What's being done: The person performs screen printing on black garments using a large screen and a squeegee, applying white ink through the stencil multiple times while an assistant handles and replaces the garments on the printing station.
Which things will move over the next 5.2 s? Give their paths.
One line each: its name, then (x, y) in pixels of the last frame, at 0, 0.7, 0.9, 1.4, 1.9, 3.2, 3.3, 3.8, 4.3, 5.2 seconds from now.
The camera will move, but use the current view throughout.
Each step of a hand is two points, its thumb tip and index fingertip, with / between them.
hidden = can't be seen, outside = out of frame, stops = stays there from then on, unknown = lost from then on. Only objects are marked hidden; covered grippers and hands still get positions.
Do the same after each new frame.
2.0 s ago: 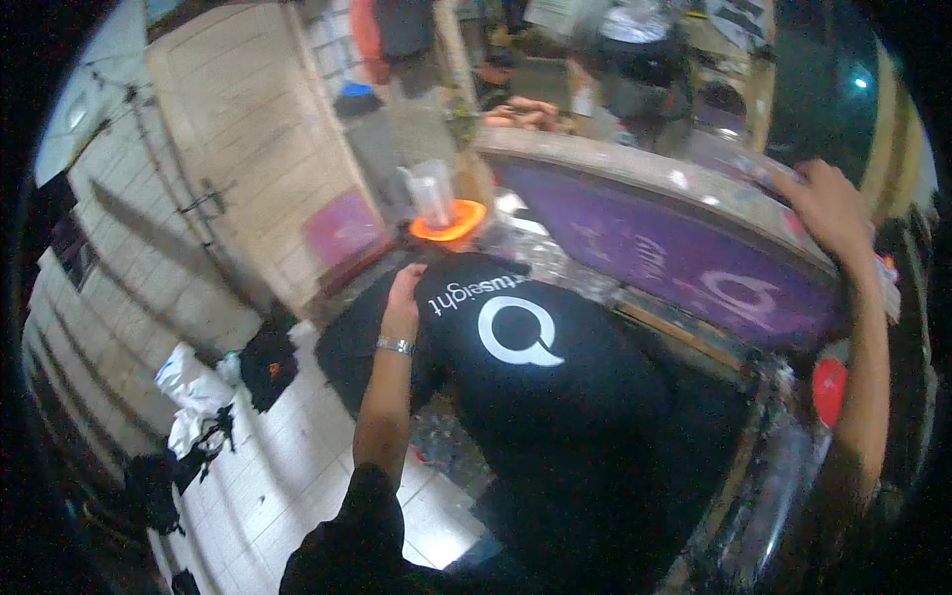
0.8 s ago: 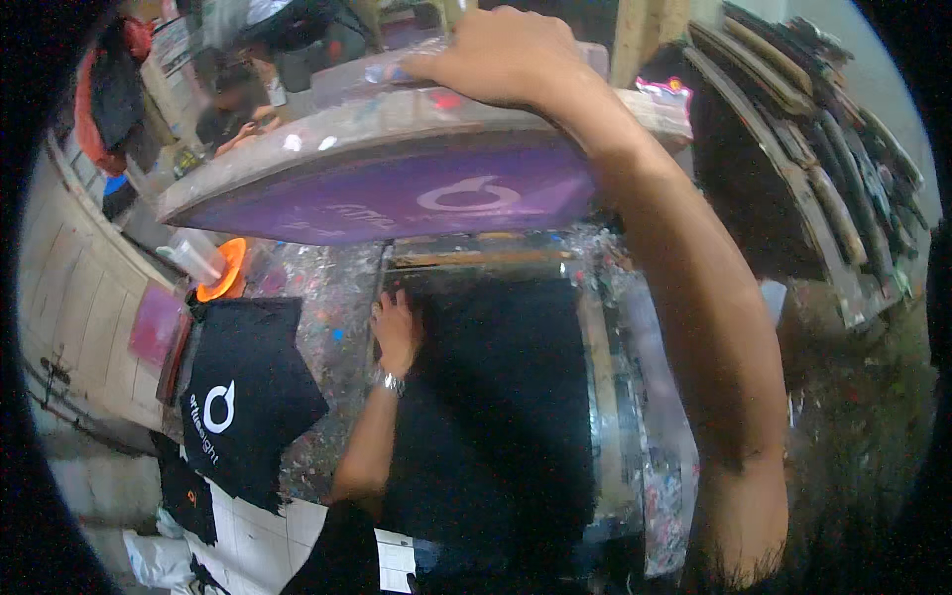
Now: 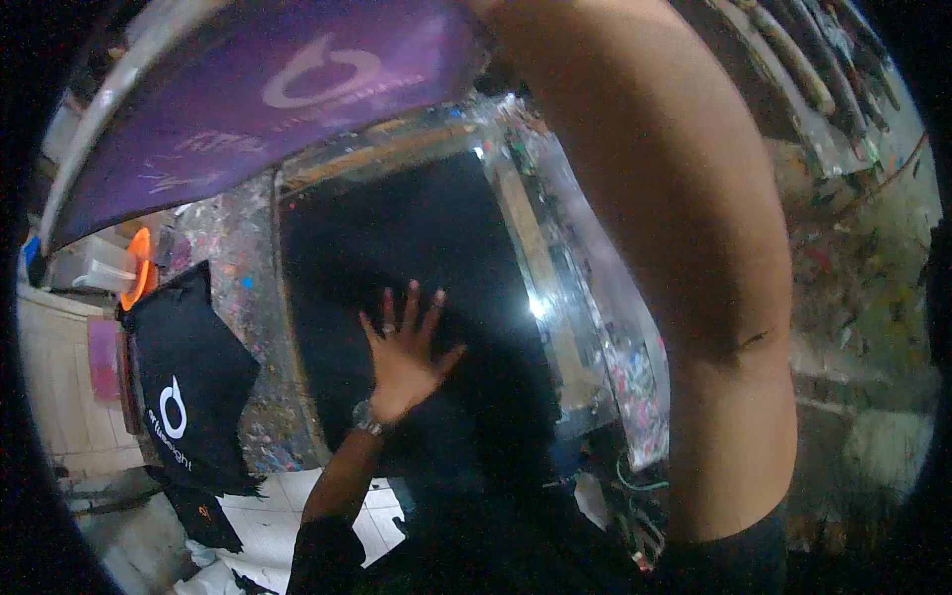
purple printing screen with wooden frame: (260, 101) (251, 243) (343, 279) (346, 277) (355, 271) (362, 270) (358, 271) (368, 269) (311, 239) (268, 93)
wooden squeegee: (270, 49) (311, 162) (420, 321) (411, 254) (413, 250) (413, 230) (403, 176) (448, 356) (375, 245) outside
black fabric panel: (416, 312) (416, 312) (416, 312) (416, 312) (416, 312) (416, 312) (416, 312) (416, 312) (416, 312) (368, 299)
left hand: (456, 347)/(438, 297) (321, 380)/(280, 329) (356, 399)/(354, 378) (383, 403)/(378, 385) (390, 401)/(403, 399) (393, 401)/(405, 405) (394, 400)/(403, 399) (380, 397)/(396, 394) (326, 385)/(329, 362) (186, 247)/(193, 238)
right hand: outside (282, 199)/(349, 128) (425, 332)/(428, 302) (408, 263)/(407, 247) (413, 262)/(414, 237) (407, 237)/(412, 220) (396, 198)/(402, 181) (445, 367)/(443, 342) (364, 272)/(412, 212) outside

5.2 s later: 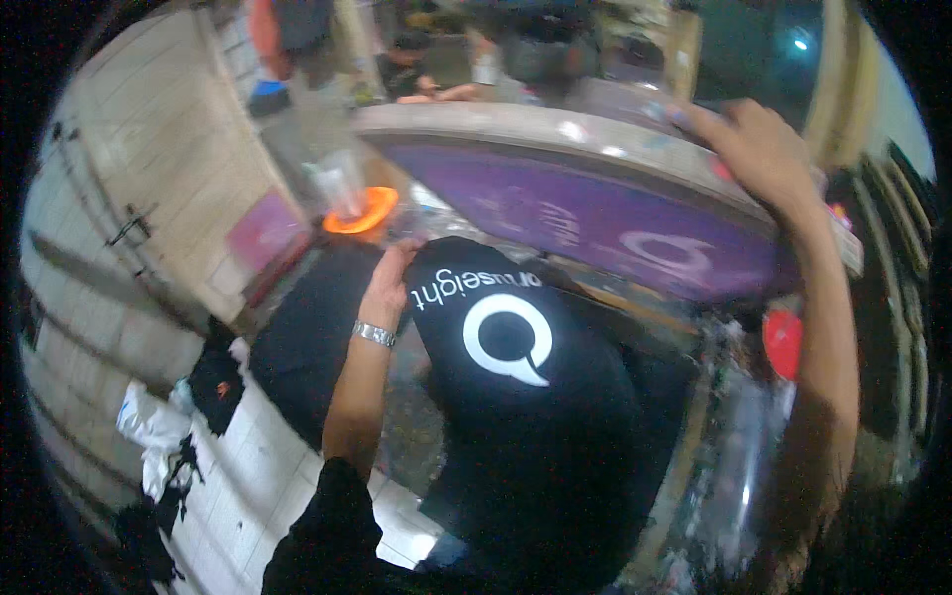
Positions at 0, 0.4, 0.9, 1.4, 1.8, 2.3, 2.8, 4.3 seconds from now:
purple printing screen with wooden frame: (595, 208) (582, 201) (636, 218) (643, 217) (624, 235) (591, 329) (566, 364) (570, 372)
wooden squeegee: (677, 113) (689, 117) (697, 121) (698, 125) (687, 212) (655, 333) (589, 443) (602, 434)
black fabric panel: (528, 402) (354, 337) (353, 350) (353, 350) (353, 350) (353, 350) (353, 350) hidden
left hand: (423, 243)/(434, 242) (255, 364)/(246, 357) (598, 448)/(608, 408) (639, 401)/(637, 360) (568, 499)/(578, 451) (502, 416)/(489, 373) (504, 464)/(505, 452) (502, 474)/(505, 472)
right hand: (688, 113)/(735, 134) (707, 107)/(745, 116) (685, 108)/(722, 128) (678, 109)/(706, 122) (671, 111)/(696, 101) (630, 340)/(677, 323) (591, 436)/(595, 420) (602, 440)/(613, 421)

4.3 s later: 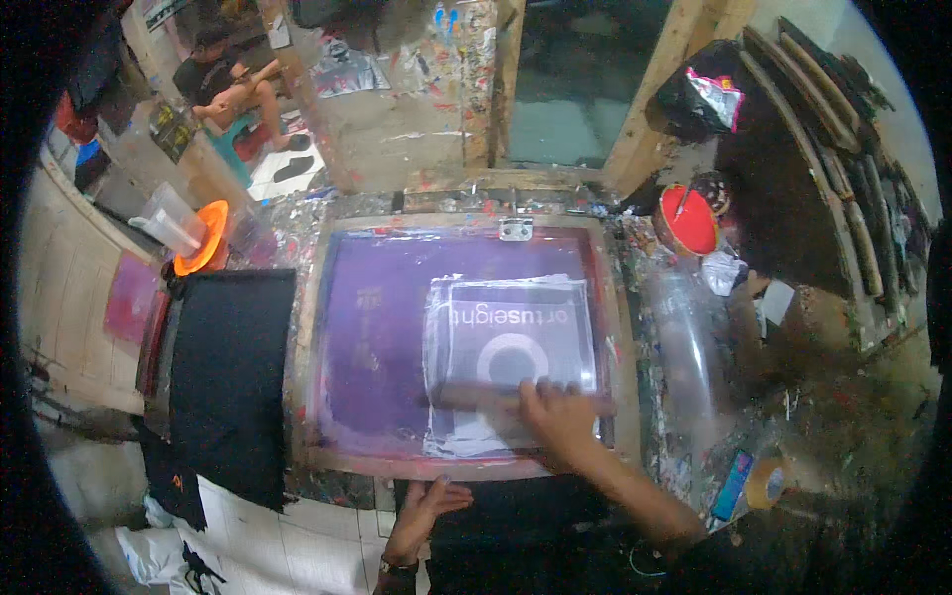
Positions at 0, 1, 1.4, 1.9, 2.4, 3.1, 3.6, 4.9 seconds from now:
purple printing screen with wooden frame: (458, 345) (476, 355) (488, 329) (527, 173) (466, 143) (477, 139) (456, 147) (459, 115)
wooden squeegee: (521, 400) (527, 437) (570, 353) (579, 78) (595, 25) (584, 27) (539, 10) hidden
black fabric panel: (521, 509) (521, 509) (521, 509) (505, 380) (301, 358) (270, 397) (266, 408) hidden
left hand: (441, 478)/(443, 469) (425, 464)/(438, 458) (425, 454)/(399, 406) (470, 249)/(475, 246) (191, 416)/(193, 413) (366, 378)/(362, 382) (455, 413)/(436, 395) (305, 319)/(301, 319)
right hand: (524, 405)/(526, 382) (519, 444)/(533, 419) (533, 381)/(597, 352) (548, 73)/(610, 78) (601, 25)/(648, 33) (607, 28)/(645, 31) (544, 7)/(587, 15) outside

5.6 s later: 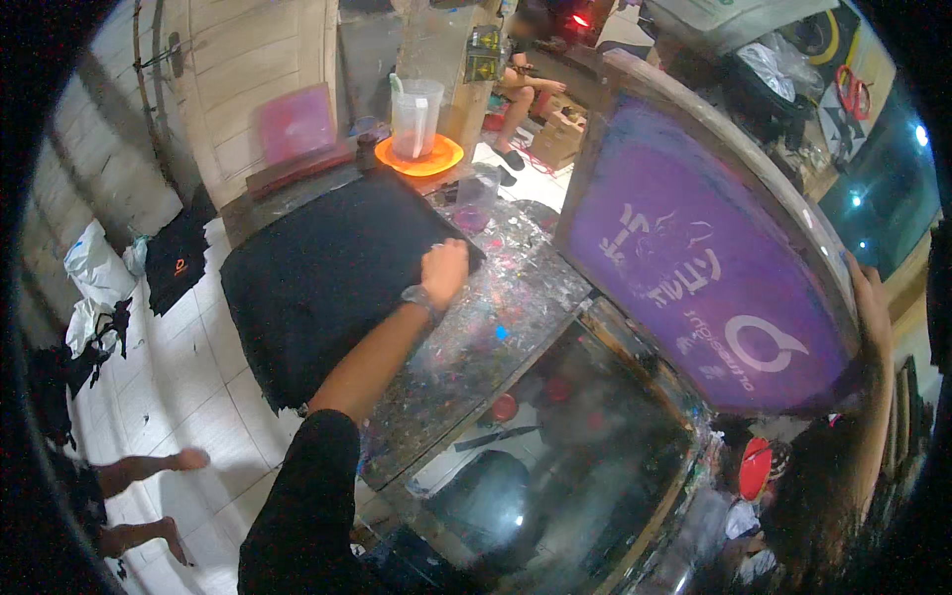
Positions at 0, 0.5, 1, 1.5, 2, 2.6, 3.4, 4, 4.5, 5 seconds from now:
purple printing screen with wooden frame: (707, 260) (709, 255) (708, 269) (734, 301) (762, 321) (755, 324) (755, 328) (776, 332) (735, 339) (716, 340)
black fabric panel: (339, 280) (337, 276) (340, 254) (473, 428) (511, 473) (556, 455) (535, 485) (517, 494) (552, 481) (552, 481)
left hand: (459, 258)/(455, 255) (458, 254)/(445, 246) (362, 141)/(383, 157) (606, 463)/(601, 449) (572, 437)/(582, 414) (631, 394)/(664, 385) (536, 568)/(563, 552) (627, 416)/(632, 404) (578, 497)/(616, 471) (459, 478)/(457, 449)
right hand: (853, 258)/(856, 265) (849, 256)/(846, 265) (834, 262)/(832, 252) (835, 256)/(836, 274) (847, 259)/(843, 276) (848, 259)/(845, 273) (842, 267)/(842, 289) (855, 265)/(845, 272) (852, 266)/(849, 265) (845, 265)/(847, 261)

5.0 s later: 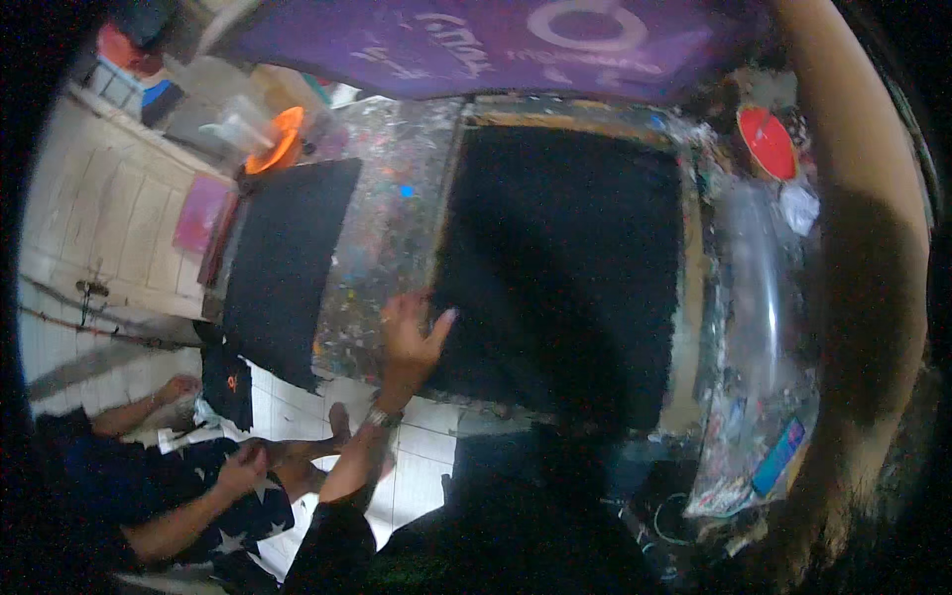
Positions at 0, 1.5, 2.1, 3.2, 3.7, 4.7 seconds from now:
purple printing screen with wooden frame: (513, 33) (495, 35) (504, 20) (525, 216) (519, 214) (515, 224)
wooden squeegee: hidden hidden outside (538, 308) (559, 324) (559, 324)
black fabric panel: (558, 275) (568, 270) (558, 401) stops
crumpled white rag: (799, 207) (799, 207) (799, 207) (799, 207) (798, 196) (792, 159)
left hand: (450, 323)/(431, 301) (529, 405)/(552, 385) (598, 211)/(591, 197) (444, 339)/(451, 324) (513, 328)/(512, 319) (501, 416)/(496, 417)
right hand: outside outside outside (578, 310)/(612, 278) (766, 108)/(771, 114) (823, 166)/(808, 153)

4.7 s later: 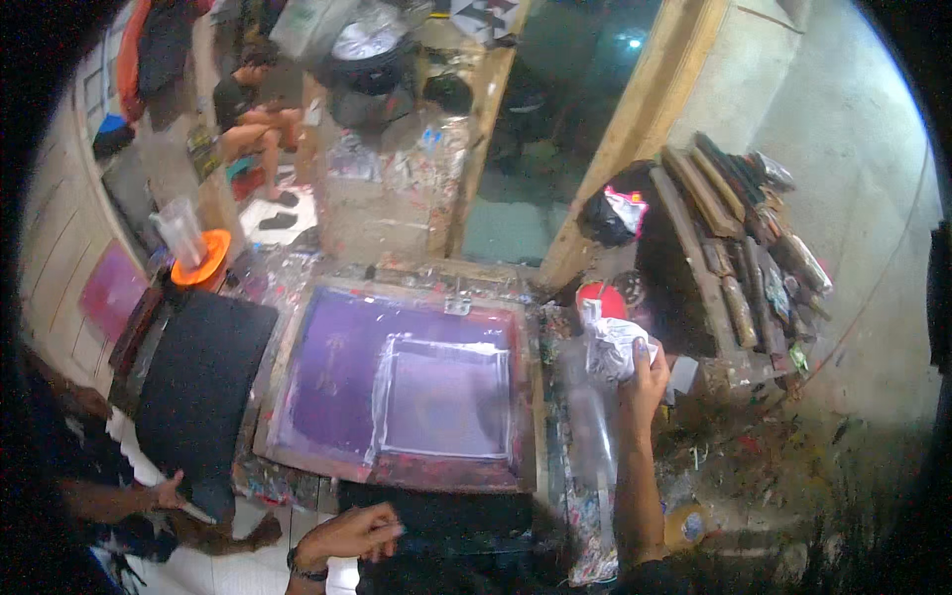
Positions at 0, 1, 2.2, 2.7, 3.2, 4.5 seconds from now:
wooden squeegee: (443, 473) (443, 473) (443, 473) (443, 473) (443, 473) (449, 355)
crumpled white rag: (614, 345) (492, 394) (531, 383) (519, 416) (635, 332) (618, 365)
left hand: (405, 528)/(399, 530) (513, 417)/(518, 411) (530, 399)/(533, 388) (516, 434)/(522, 416) (487, 401)/(489, 380) (357, 449)/(333, 423)
right hand: (637, 347)/(629, 338) (461, 399)/(474, 374) (492, 384)/(508, 367) (492, 399)/(508, 395) (647, 309)/(654, 315) (447, 366)/(452, 348)

